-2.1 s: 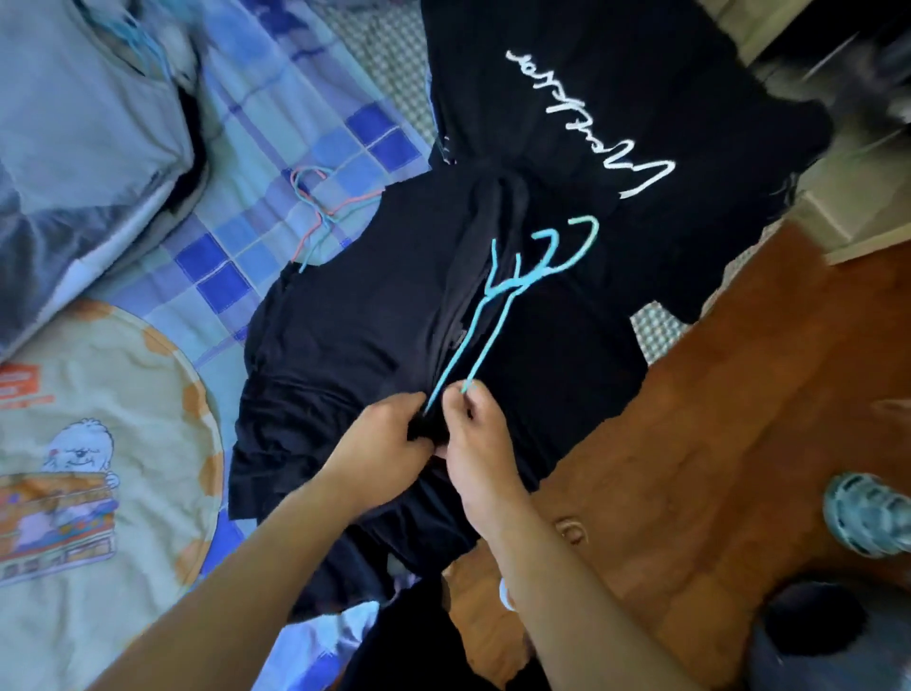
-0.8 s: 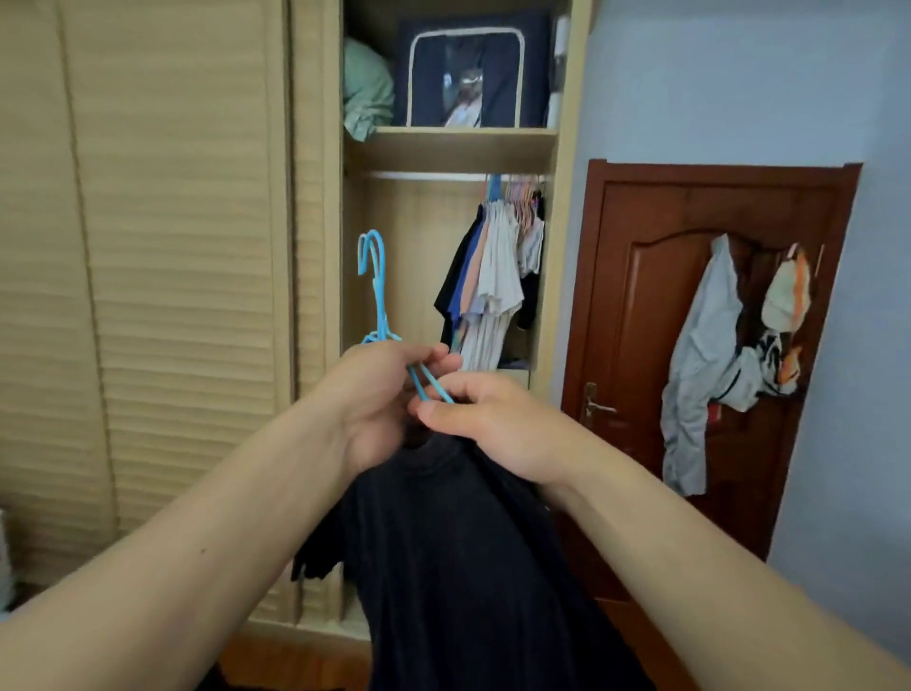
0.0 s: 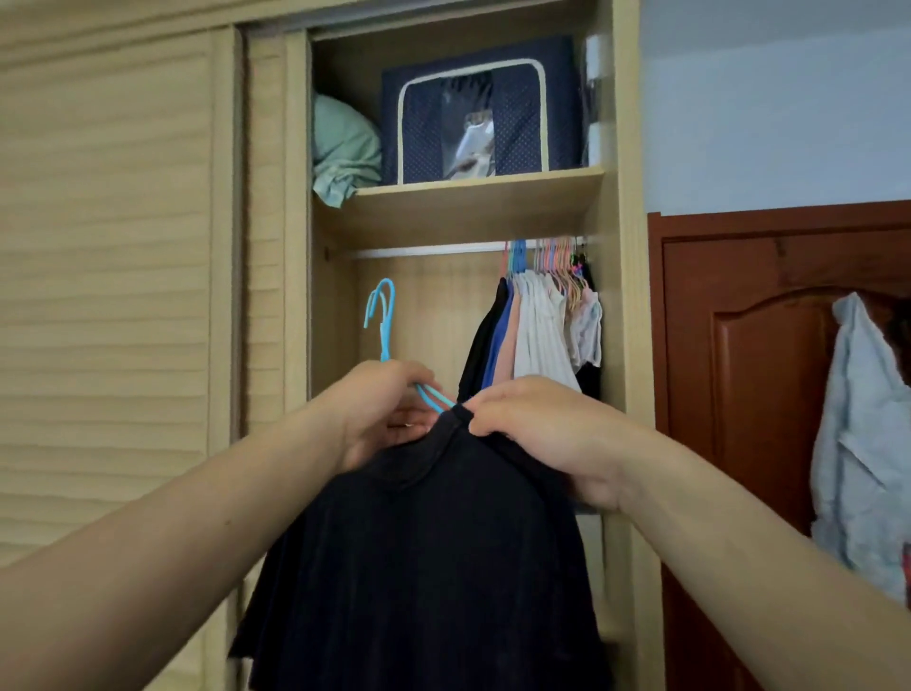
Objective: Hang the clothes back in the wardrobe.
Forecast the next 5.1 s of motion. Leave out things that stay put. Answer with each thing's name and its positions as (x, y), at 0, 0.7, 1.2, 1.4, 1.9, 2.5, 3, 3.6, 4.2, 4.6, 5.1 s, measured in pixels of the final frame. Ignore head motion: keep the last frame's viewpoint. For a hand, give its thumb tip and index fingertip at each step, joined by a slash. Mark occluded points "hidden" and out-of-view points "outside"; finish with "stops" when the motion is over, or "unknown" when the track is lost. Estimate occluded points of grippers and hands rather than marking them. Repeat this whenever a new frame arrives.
black T-shirt on teal hanger: (562, 556) (434, 422) (427, 380) (432, 359) (447, 374) (453, 381) (453, 381) (453, 381) hidden hidden hidden
black T-shirt on blue hanger: (420, 570) (370, 422) (320, 399) (326, 400) (337, 391) (347, 391) (378, 396) (456, 380) (486, 385) (461, 386) (461, 386)
left hand: (433, 381)/(445, 393) (383, 335)/(390, 340) (330, 331)/(342, 335) (336, 333)/(343, 337) (341, 331)/(346, 336) (348, 326)/(353, 334) (354, 324)/(345, 328) (316, 345)/(321, 334) (317, 341)/(318, 335) (320, 387)/(329, 373) (222, 570)/(224, 579)
right hand: (470, 434)/(458, 446) (392, 352)/(400, 363) (422, 300)/(431, 302) (431, 270)/(437, 264) (443, 294)/(445, 292) (416, 288)/(427, 293) (404, 336)/(409, 336) (451, 294)/(452, 294) (474, 293)/(480, 284) (400, 364)/(401, 370) (307, 509)/(299, 522)

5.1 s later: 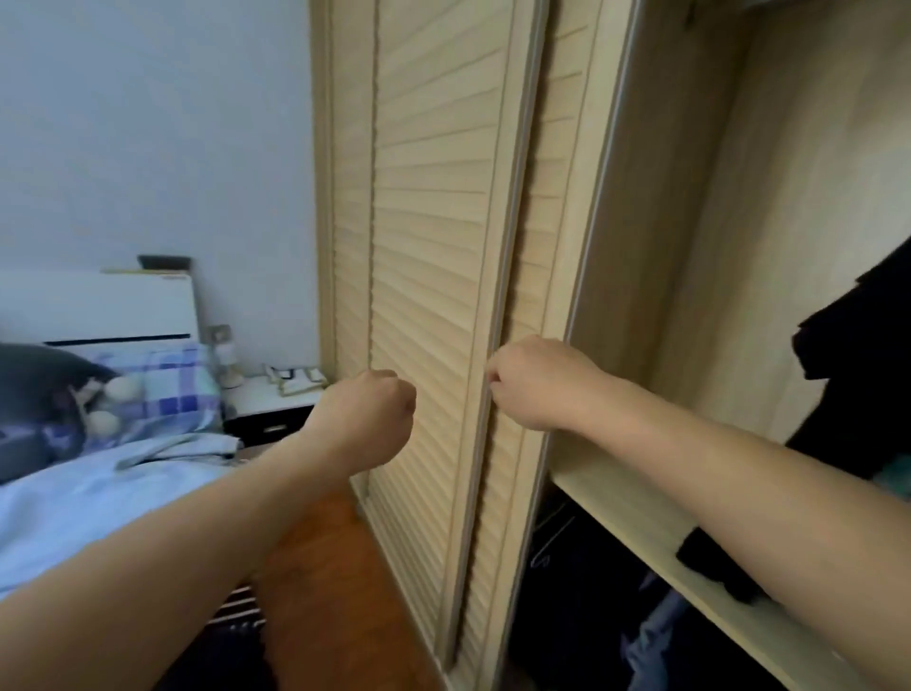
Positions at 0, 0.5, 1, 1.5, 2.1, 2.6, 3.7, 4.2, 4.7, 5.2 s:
left hand: (400, 404)/(407, 414) outside unknown
right hand: (503, 380)/(494, 392) outside unknown

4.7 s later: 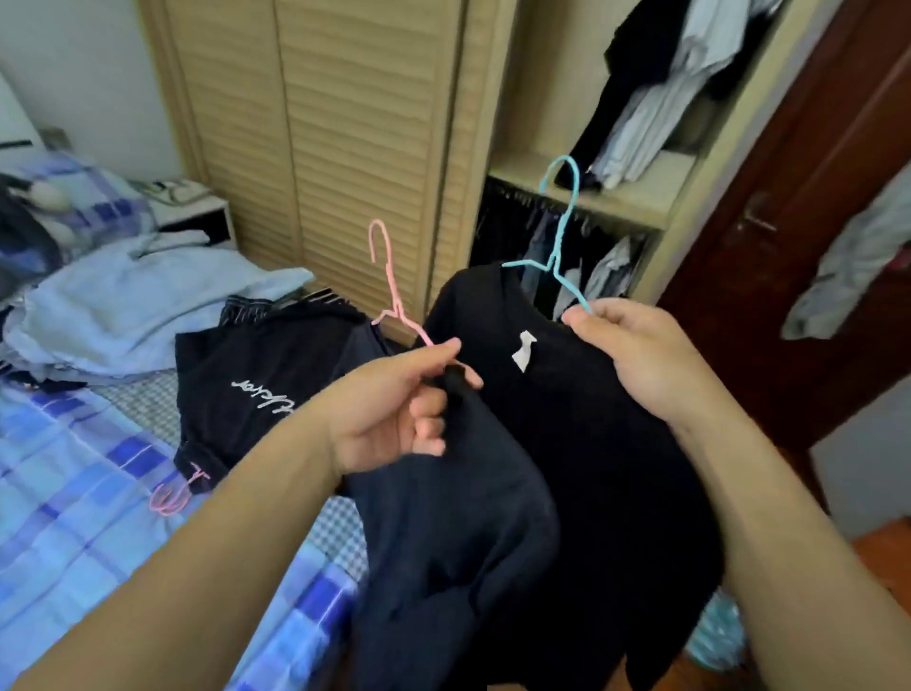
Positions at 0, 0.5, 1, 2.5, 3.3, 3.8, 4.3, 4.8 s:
black logo T-shirt on light blue hanger: (605, 484) (797, 317) (725, 155) (631, 24) outside (661, 5) outside outside
black T-shirt on pink hanger: (448, 527) (650, 248) (615, 82) outside outside outside outside (574, 7)
left hand: (465, 350)/(482, 386) (686, 131)/(675, 126) outside/(711, 4) outside outside outside outside outside
right hand: (568, 311)/(558, 329) (767, 65)/(753, 97) outside/(674, 20) outside outside outside outside outside

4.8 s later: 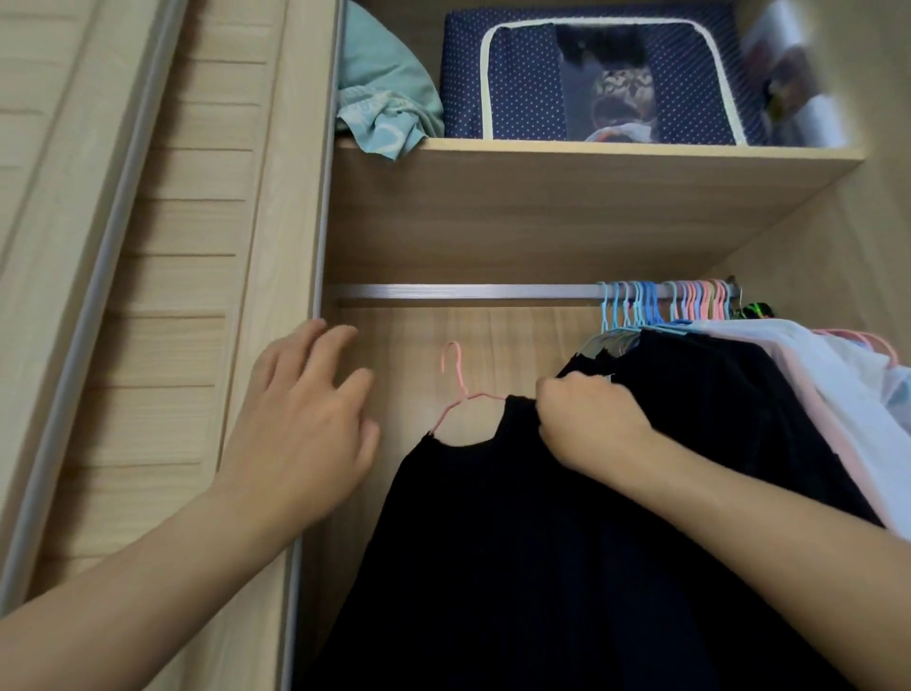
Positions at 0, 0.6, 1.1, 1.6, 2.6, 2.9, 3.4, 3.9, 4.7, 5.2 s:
black T-shirt on pink hanger: (498, 570) (563, 513) (611, 537) outside stops
left hand: (355, 421)/(349, 398) (308, 440)/(335, 406) (307, 437)/(326, 414) (297, 461)/(307, 436) unknown
right hand: (554, 411)/(553, 405) (576, 349)/(573, 343) (669, 345)/(672, 350) (600, 348)/(602, 346) unknown

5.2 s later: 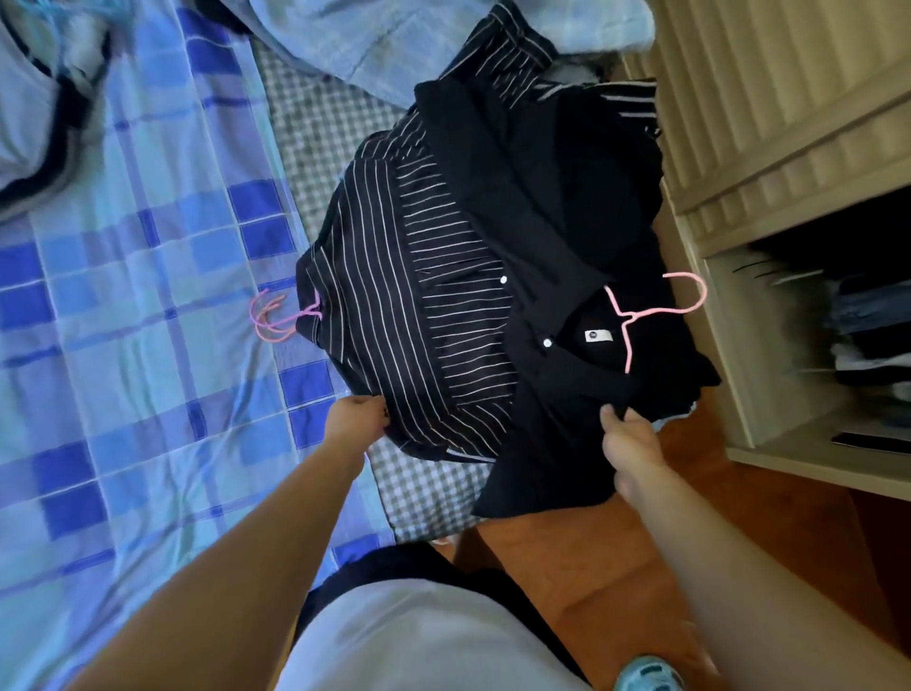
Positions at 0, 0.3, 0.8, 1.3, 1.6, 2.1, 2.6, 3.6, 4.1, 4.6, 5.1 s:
black shirt with white script: (584, 292) (569, 287) (624, 332) outside outside hidden hidden hidden hidden hidden hidden
black pinstriped shirt: (413, 299) (409, 298) (519, 273) outside outside hidden hidden hidden hidden hidden hidden
left hand: (382, 406)/(386, 404) (403, 379)/(402, 374) (529, 411)/(561, 358) outside unknown
right hand: (602, 402)/(596, 405) (564, 410)/(572, 418) (721, 369)/(697, 356) outside unknown

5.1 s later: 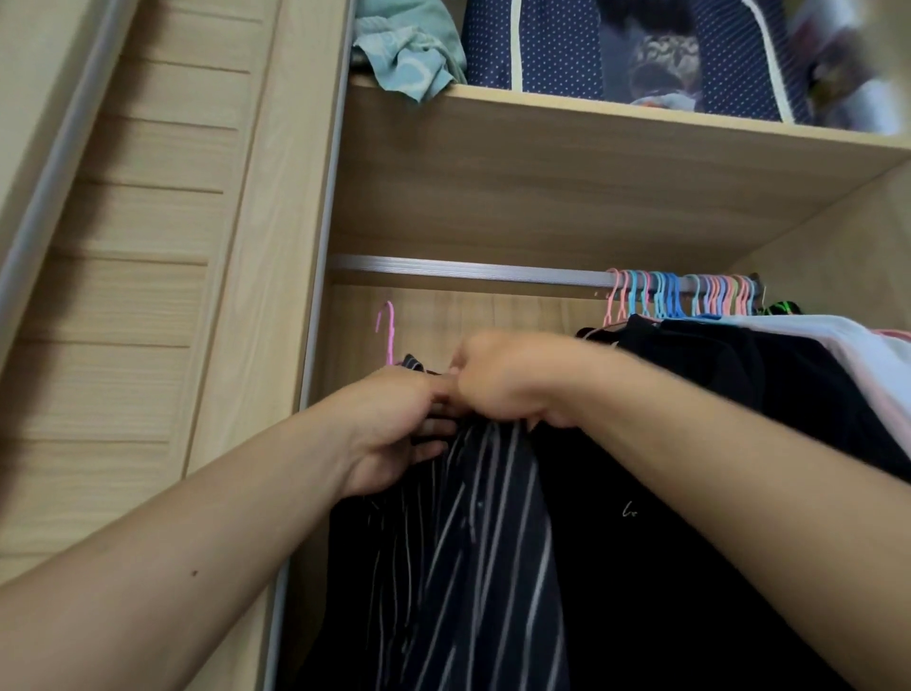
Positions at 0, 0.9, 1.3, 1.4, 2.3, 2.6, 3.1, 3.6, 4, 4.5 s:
black pinstriped shirt: (463, 556) (564, 500) (631, 518) (640, 527) outside hidden hidden hidden hidden hidden
left hand: (469, 392)/(481, 403) (355, 372)/(347, 386) (332, 390)/(332, 398) (348, 409)/(332, 405) unknown
right hand: (457, 401)/(451, 411) (612, 323)/(612, 325) (677, 331)/(672, 329) (675, 332)/(674, 319) unknown

